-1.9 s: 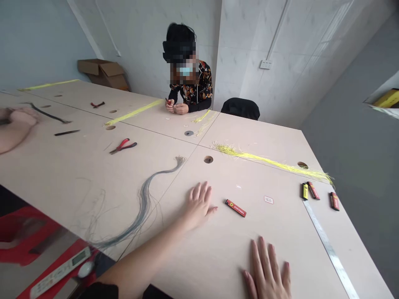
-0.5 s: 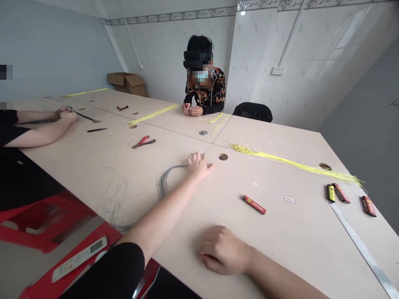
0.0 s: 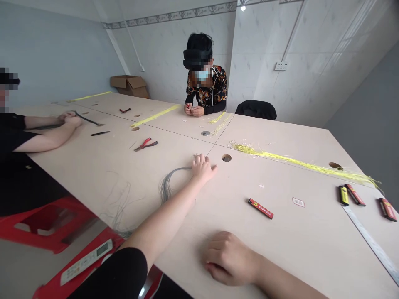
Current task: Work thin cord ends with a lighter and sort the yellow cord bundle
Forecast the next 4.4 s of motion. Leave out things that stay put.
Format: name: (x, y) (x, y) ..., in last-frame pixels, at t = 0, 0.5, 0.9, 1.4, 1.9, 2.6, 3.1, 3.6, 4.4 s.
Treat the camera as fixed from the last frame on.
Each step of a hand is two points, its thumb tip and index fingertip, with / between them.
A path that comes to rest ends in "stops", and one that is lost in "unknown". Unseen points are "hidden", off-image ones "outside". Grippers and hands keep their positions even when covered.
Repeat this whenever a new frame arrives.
single thin grey cord: hidden hidden hidden (222, 172) (232, 175) (243, 192) stops
left hand: (215, 165)/(207, 159) (215, 166)/(212, 163) (216, 168)/(224, 165) (220, 170)/(221, 171) (226, 172)/(229, 176) (238, 188)/(241, 192) (239, 189)/(241, 192) (240, 188)/(242, 193) (244, 190)/(244, 188)
right hand: (209, 266)/(212, 270) (208, 267)/(212, 270) (207, 266)/(212, 270) (207, 267)/(212, 269) (242, 203)/(240, 216) (251, 193)/(249, 189) (252, 188)/(247, 189) (246, 195)/(244, 196) (247, 191)/(250, 197)

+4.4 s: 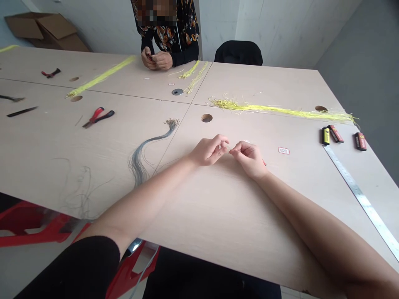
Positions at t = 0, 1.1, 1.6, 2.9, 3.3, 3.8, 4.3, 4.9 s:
single thin grey cord: (229, 150) (230, 148) (231, 150) (228, 148) (227, 149) (227, 150) (227, 150) (225, 142)
left hand: (226, 149)/(227, 147) (233, 149)/(222, 151) (232, 152)/(225, 156) (228, 149)/(225, 155) (228, 151)/(224, 156) (227, 152)/(225, 156) (226, 150)/(224, 156) (225, 142)/(222, 148)
right hand: (230, 150)/(234, 156) (232, 147)/(237, 153) (231, 147)/(235, 153) (230, 145)/(230, 150) (229, 147)/(229, 152) (228, 150)/(229, 153) (228, 151)/(230, 153) (224, 165)/(223, 166)

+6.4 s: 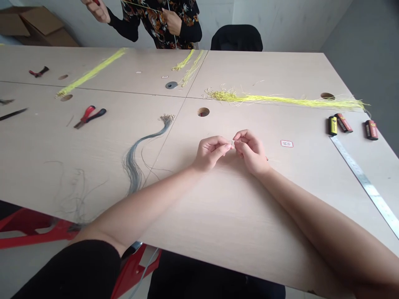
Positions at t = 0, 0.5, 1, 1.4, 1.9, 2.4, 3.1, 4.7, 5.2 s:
single thin grey cord: (233, 145) (233, 145) (233, 145) (232, 144) (232, 144) (231, 143) (229, 152) (224, 146) (228, 146)
left hand: (231, 145)/(231, 150) (233, 146)/(232, 152) (233, 146)/(231, 152) (232, 146)/(228, 153) (231, 146)/(231, 151) (230, 144)/(229, 149) (228, 153)/(224, 157) (222, 144)/(217, 143) (226, 148)/(220, 147)
right hand: (235, 142)/(235, 141) (235, 143)/(234, 143) (233, 142)/(234, 146) (232, 143)/(233, 146) (233, 143)/(234, 145) (236, 140)/(235, 144) (229, 156)/(231, 156) unknown

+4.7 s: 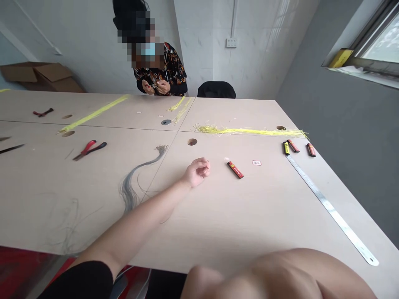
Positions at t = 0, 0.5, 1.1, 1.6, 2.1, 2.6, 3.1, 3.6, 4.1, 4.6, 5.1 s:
red lighter: (235, 169) (235, 169) (235, 169) (236, 172) (226, 159) (222, 168) (219, 172) stops
left hand: (207, 165)/(203, 165) (210, 168)/(205, 168) (210, 168)/(205, 169) (208, 165)/(205, 166) (208, 160)/(209, 164) (213, 164)/(212, 170) stops

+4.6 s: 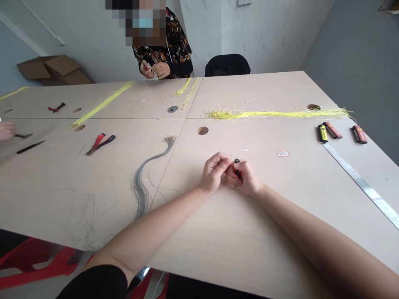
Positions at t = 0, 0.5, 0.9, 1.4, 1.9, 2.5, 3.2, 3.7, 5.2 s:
red lighter: (238, 169) (236, 167) (236, 166) (235, 166) (235, 166) (235, 166) (236, 166) (241, 164) (250, 155)
right hand: (232, 165)/(240, 178) (232, 165)/(238, 177) (231, 165)/(238, 177) (229, 164)/(237, 177) (229, 163)/(237, 176) (230, 164)/(237, 176) (229, 163)/(237, 175) (239, 155)/(242, 172) (234, 159)/(240, 165)

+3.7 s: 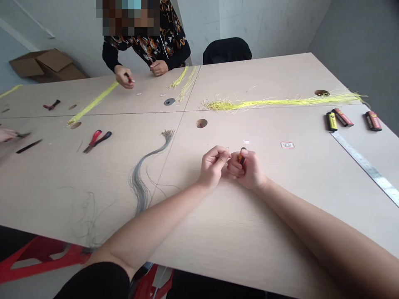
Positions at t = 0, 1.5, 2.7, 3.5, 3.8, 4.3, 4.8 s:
red lighter: (242, 158) (251, 147) stops
left hand: (227, 151)/(226, 159) (234, 157)/(233, 164) (232, 155)/(230, 164) (232, 155)/(229, 165) (232, 155)/(229, 165) (230, 154)/(227, 164) (229, 153)/(222, 161)
right hand: (240, 147)/(243, 166) (234, 152)/(241, 158) (233, 152)/(237, 155) stops

